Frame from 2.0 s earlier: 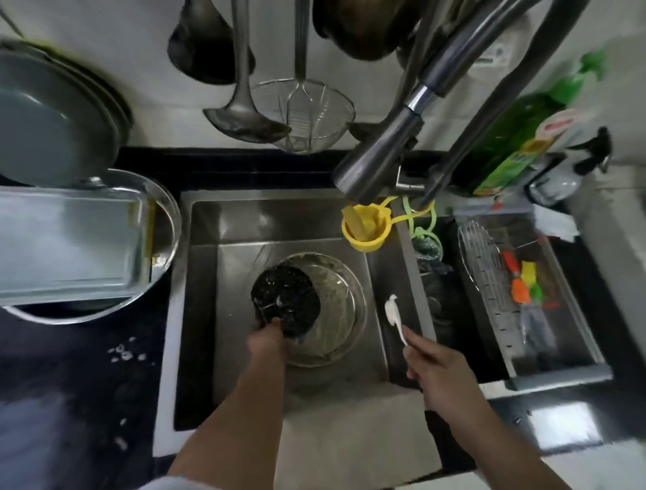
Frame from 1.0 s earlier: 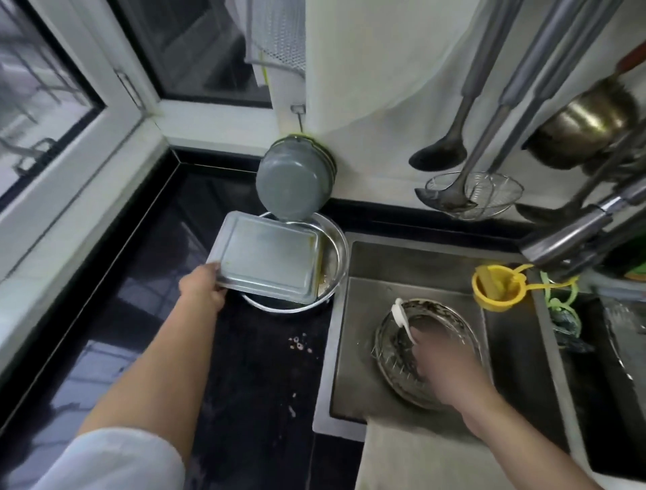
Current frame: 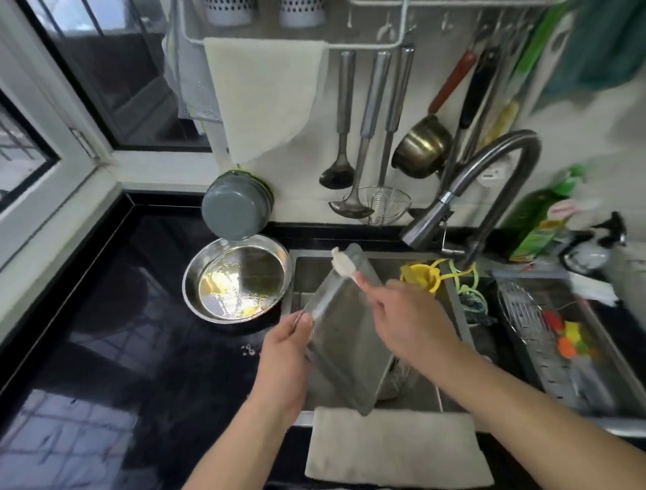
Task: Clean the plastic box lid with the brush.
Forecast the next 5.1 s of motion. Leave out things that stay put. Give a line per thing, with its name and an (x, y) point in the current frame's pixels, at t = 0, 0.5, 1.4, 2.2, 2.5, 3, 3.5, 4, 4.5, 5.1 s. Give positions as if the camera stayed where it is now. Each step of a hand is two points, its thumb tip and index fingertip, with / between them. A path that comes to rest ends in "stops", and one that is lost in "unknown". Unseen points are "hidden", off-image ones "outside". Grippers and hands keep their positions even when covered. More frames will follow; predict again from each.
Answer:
gray rectangular box lid: (348, 331) (340, 329) (321, 327) (315, 310) (318, 306) (327, 301) (318, 300) (303, 311) (280, 325) (291, 328)
small white brush: (349, 271) (352, 263) (317, 285) (329, 304) (309, 338) (321, 355) (382, 319) (394, 315) (367, 359) (366, 359)
left hand: (308, 317)/(326, 317) (310, 327)/(327, 330) (273, 341)/(290, 332) (252, 345)/(267, 327) (257, 349)/(271, 330) (270, 343)/(284, 330) (278, 343)/(286, 333) (265, 359)/(274, 345) (216, 359)/(228, 360) (209, 346)/(232, 351)
right hand: (368, 297)/(352, 266) (361, 288)/(352, 258) (335, 311)/(327, 274) (344, 336)/(330, 298) (336, 369)/(321, 327) (348, 392)/(333, 348) (390, 354)/(389, 314) (402, 346)/(395, 313) (387, 393)/(376, 350) (378, 402)/(372, 352)

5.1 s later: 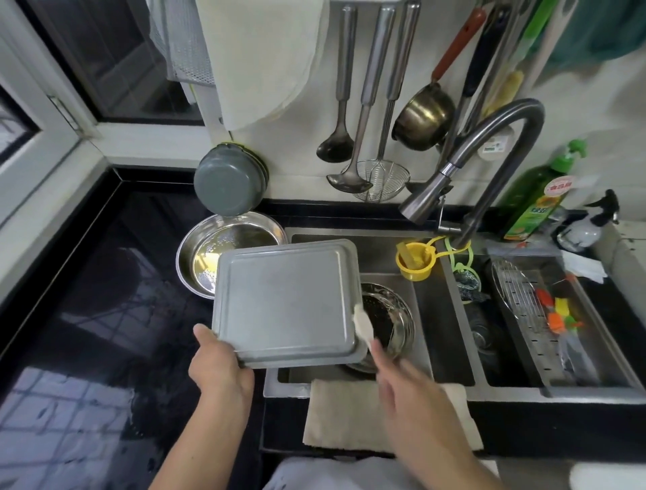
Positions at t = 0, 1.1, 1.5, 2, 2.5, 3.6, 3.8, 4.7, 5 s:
gray rectangular box lid: (289, 302) (275, 369) (274, 380) stops
small white brush: (365, 329) (302, 363) (295, 373) (292, 339) (236, 336) (304, 356) (303, 358) (313, 319) (303, 334)
left hand: (206, 319)/(230, 324) (225, 395)/(236, 407) (236, 417)/(224, 402) (260, 384)/(239, 359) (258, 388)/(230, 365) (258, 388)/(229, 365) (259, 388)/(230, 365) (261, 390)/(245, 360) (263, 388)/(237, 364)
right hand: (376, 370)/(371, 322) (321, 384)/(302, 359) (322, 397)/(300, 366) (316, 370)/(295, 339) (259, 333)/(240, 333) (331, 341)/(326, 348) (329, 346)/(325, 352) (335, 322)/(335, 324) (322, 341)/(323, 348)

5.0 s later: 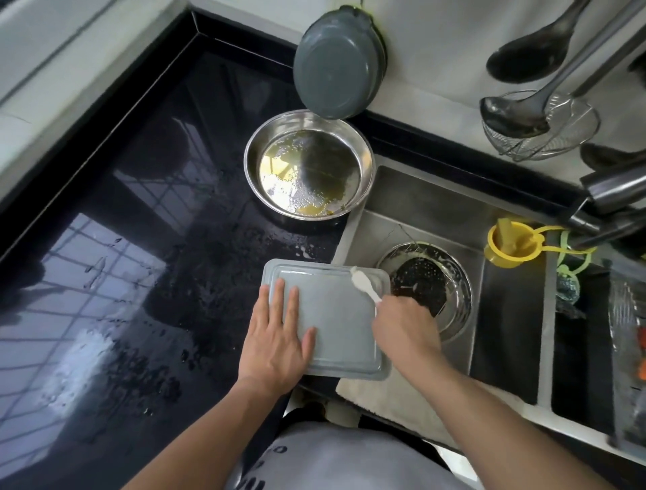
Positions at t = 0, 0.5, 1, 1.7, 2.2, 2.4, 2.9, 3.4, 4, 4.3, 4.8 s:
gray rectangular box lid: (325, 317) (323, 320) (325, 329) (326, 323) (326, 326) (326, 326) (330, 328) (334, 331) (332, 334) (332, 332) (296, 349)
small white brush: (367, 287) (328, 282) (312, 272) (298, 352) (347, 359) (374, 327) (395, 327) (398, 287) (460, 327) (506, 353) (481, 319)
left hand: (309, 326)/(286, 290) (293, 369)/(264, 308) (293, 372)/(257, 306) (293, 371)/(257, 306) (296, 372)/(272, 310) (297, 368)/(274, 308) (297, 361)/(311, 313) (316, 376)/(343, 328) (398, 327)/(357, 292) (392, 326)/(364, 289) (240, 357)/(229, 344)
right hand: (389, 304)/(386, 309) (357, 296)/(349, 293) (350, 278)/(341, 279) (327, 353)/(326, 352) (381, 365)/(374, 366) (400, 345)/(397, 350) (420, 339)/(418, 344) (418, 313)/(407, 309) (465, 346)/(460, 373) (511, 377)/(503, 405) (484, 345)/(494, 379)

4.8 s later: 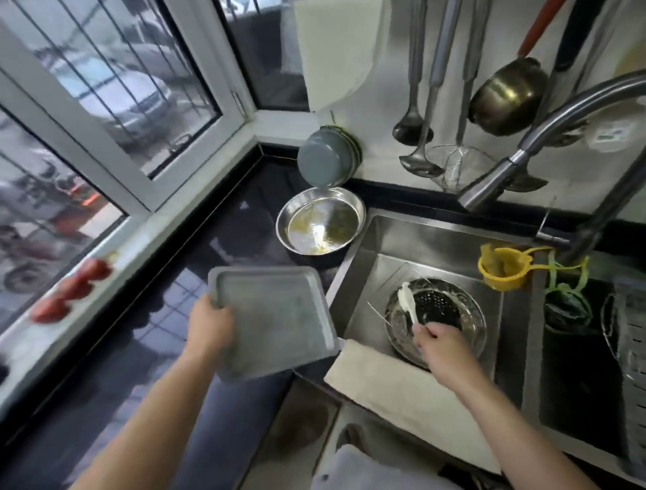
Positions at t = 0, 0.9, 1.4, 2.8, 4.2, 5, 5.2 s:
gray rectangular box lid: (273, 319) (310, 323) (310, 323) (311, 330) (309, 314) (312, 321) (313, 327)
small white brush: (409, 304) (274, 347) (271, 331) (290, 302) (313, 342) (304, 355) (307, 354)
left hand: (234, 313)/(232, 309) (267, 352)/(270, 350) (268, 354)/(270, 351) (266, 345)/(270, 338) (269, 340)/(274, 338) (266, 335)/(267, 336) (267, 334)/(271, 336)
right hand: (414, 325)/(424, 353) (292, 365)/(276, 338) (290, 348)/(275, 320) (309, 300)/(290, 291) (330, 342)/(324, 337) (323, 352)/(317, 345) (332, 351)/(306, 338)

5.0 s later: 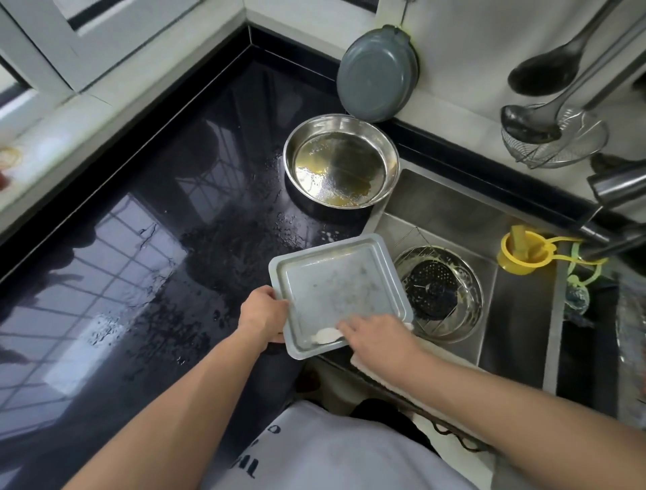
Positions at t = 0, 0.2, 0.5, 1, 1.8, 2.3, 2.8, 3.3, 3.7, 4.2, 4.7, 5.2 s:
gray rectangular box lid: (340, 294) (341, 301) (341, 306) (340, 307) (343, 312) (343, 313) (343, 313) (341, 313) (341, 314) (343, 301) (343, 300) (341, 289)
small white brush: (331, 334) (344, 338) (322, 279) (323, 322) (361, 274) (360, 335) (390, 275) (390, 284) (392, 295) (418, 331) (391, 330) (376, 343)
left hand: (278, 305)/(281, 307) (280, 304)/(285, 307) (283, 302)/(286, 306) (283, 300)/(285, 308) (286, 300)/(286, 308) (289, 303)/(281, 305) (288, 302)/(283, 302) (289, 305)/(282, 307) (290, 302)/(283, 307) (291, 311)/(283, 308) (295, 308)/(285, 309) (299, 306)/(289, 308)
right hand: (359, 335)/(345, 323) (379, 338)/(342, 319) (350, 286)/(319, 272) (357, 319)/(322, 314) (397, 287)/(362, 270) (397, 337)/(357, 325) (431, 286)/(391, 268) (417, 316)/(400, 283) (411, 328)/(403, 291) (438, 379)/(423, 323) (416, 378)/(402, 321) (388, 378)/(381, 337)

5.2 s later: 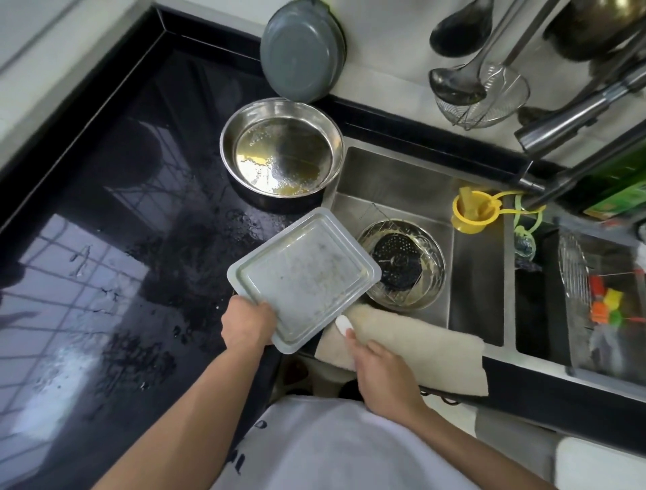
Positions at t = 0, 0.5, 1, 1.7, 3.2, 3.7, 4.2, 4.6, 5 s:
gray rectangular box lid: (304, 279) (303, 276) (300, 274) (305, 293) (308, 305) (310, 306) (309, 303) (309, 303) (302, 302)
small white brush: (345, 326) (354, 292) (306, 338) (273, 309) (231, 299) (256, 257) (269, 259) (273, 259) (320, 238)
left hand: (263, 304)/(254, 308) (266, 303)/(261, 308) (264, 302)/(260, 309) (246, 339)/(228, 338) (253, 356)/(258, 367) (250, 312)/(246, 325) (253, 318)/(252, 328) stops
right hand: (362, 358)/(350, 319) (371, 321)/(362, 285) (339, 364)/(317, 325) (297, 323)/(275, 295) (265, 317)/(236, 291) (278, 288)/(265, 255) (293, 283)/(280, 254) (294, 279)/(285, 257) (342, 260)/(328, 235)

